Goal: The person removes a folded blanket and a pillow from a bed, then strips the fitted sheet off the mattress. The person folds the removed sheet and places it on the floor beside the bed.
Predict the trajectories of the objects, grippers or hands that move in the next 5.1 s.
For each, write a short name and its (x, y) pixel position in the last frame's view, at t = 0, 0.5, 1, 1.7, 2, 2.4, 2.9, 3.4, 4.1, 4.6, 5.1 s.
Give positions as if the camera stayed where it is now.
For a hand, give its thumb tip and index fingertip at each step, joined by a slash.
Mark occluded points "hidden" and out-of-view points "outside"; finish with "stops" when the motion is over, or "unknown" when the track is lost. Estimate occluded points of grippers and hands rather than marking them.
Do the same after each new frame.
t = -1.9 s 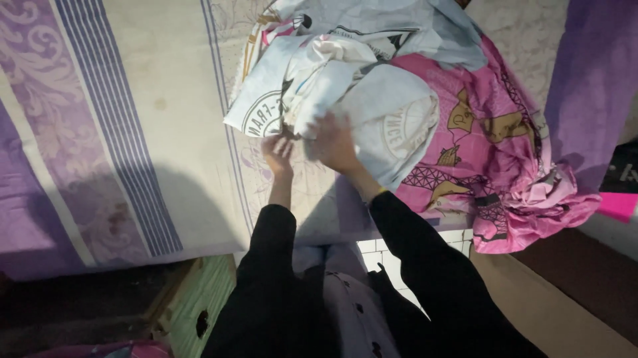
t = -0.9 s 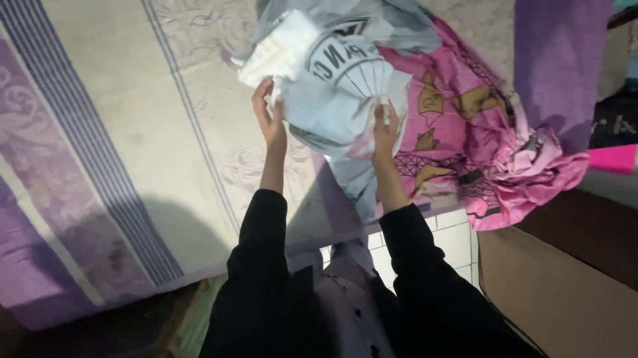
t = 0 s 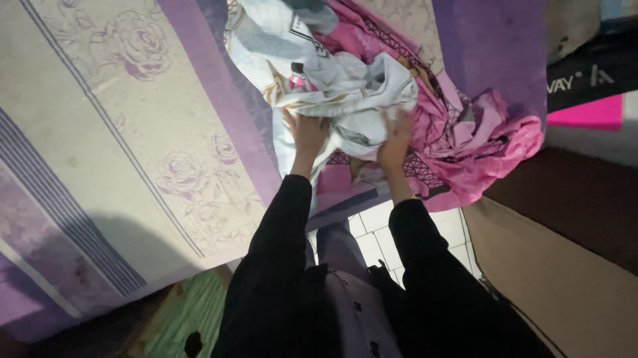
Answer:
pink and white printed bed sheet: (369, 99) (369, 107) (377, 118) (369, 139) (358, 117) (360, 84) (363, 90) (371, 108) (370, 102) (361, 97) (356, 102)
left hand: (329, 119)/(317, 105) (323, 140)/(318, 122) (306, 201)/(283, 190) (302, 217)/(288, 209) (266, 147)/(266, 143) (324, 99)/(310, 75) (320, 98)/(308, 77) (333, 131)/(326, 119) (419, 191)/(444, 158) (422, 161)/(438, 142) (368, 125)/(355, 108)
right hand: (380, 126)/(390, 107) (373, 151)/(373, 123) (357, 195)/(373, 189) (424, 186)/(421, 190) (414, 131)/(415, 130) (353, 93)/(362, 71) (354, 120)/(359, 95) (380, 183)/(385, 172) (471, 153)/(469, 155) (432, 155)/(435, 148) (380, 152)/(396, 114)

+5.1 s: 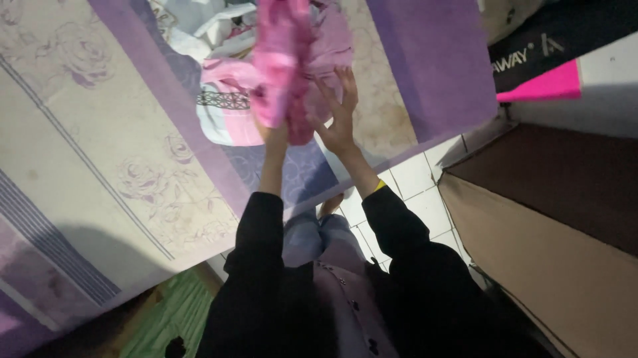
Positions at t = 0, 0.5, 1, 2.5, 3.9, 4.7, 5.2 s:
pink and white printed bed sheet: (274, 70) (259, 65) (257, 51) (255, 49) (253, 80) (265, 124) (284, 172)
left hand: (294, 95)/(280, 79) (236, 101)/(194, 107) (257, 91)/(244, 83) outside (242, 101)/(189, 94) (238, 145)/(232, 136) (238, 194)/(231, 173)
right hand: (303, 119)/(315, 79) (253, 103)/(255, 73) (262, 98)/(257, 73) outside (277, 75)/(332, 53) (302, 120)/(312, 119) (322, 173)/(344, 146)

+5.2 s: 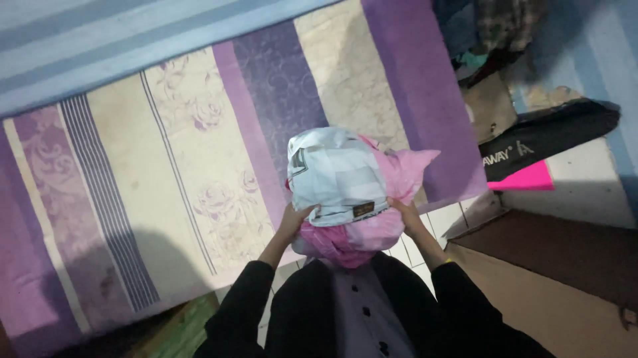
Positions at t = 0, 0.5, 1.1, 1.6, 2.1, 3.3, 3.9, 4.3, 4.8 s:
pink and white printed bed sheet: (349, 194) (412, 197) (534, 216) (567, 181) (597, 129) (549, 76) (494, 88) (478, 90) (465, 97)
left hand: (319, 202)/(309, 193) (376, 208)/(363, 194) (512, 223)/(476, 204) (536, 182)/(500, 170) (583, 129)/(536, 120) (541, 86)/(513, 92) (480, 107)/(459, 110) (463, 108)/(448, 110) (446, 113)/(440, 121)
right hand: (378, 194)/(388, 184) (457, 215)/(467, 204) (579, 240)/(583, 228) (622, 204)/(623, 196) outside (588, 71)/(594, 69) (523, 78)/(529, 74) (505, 78)/(512, 75) (490, 90)/(501, 84)

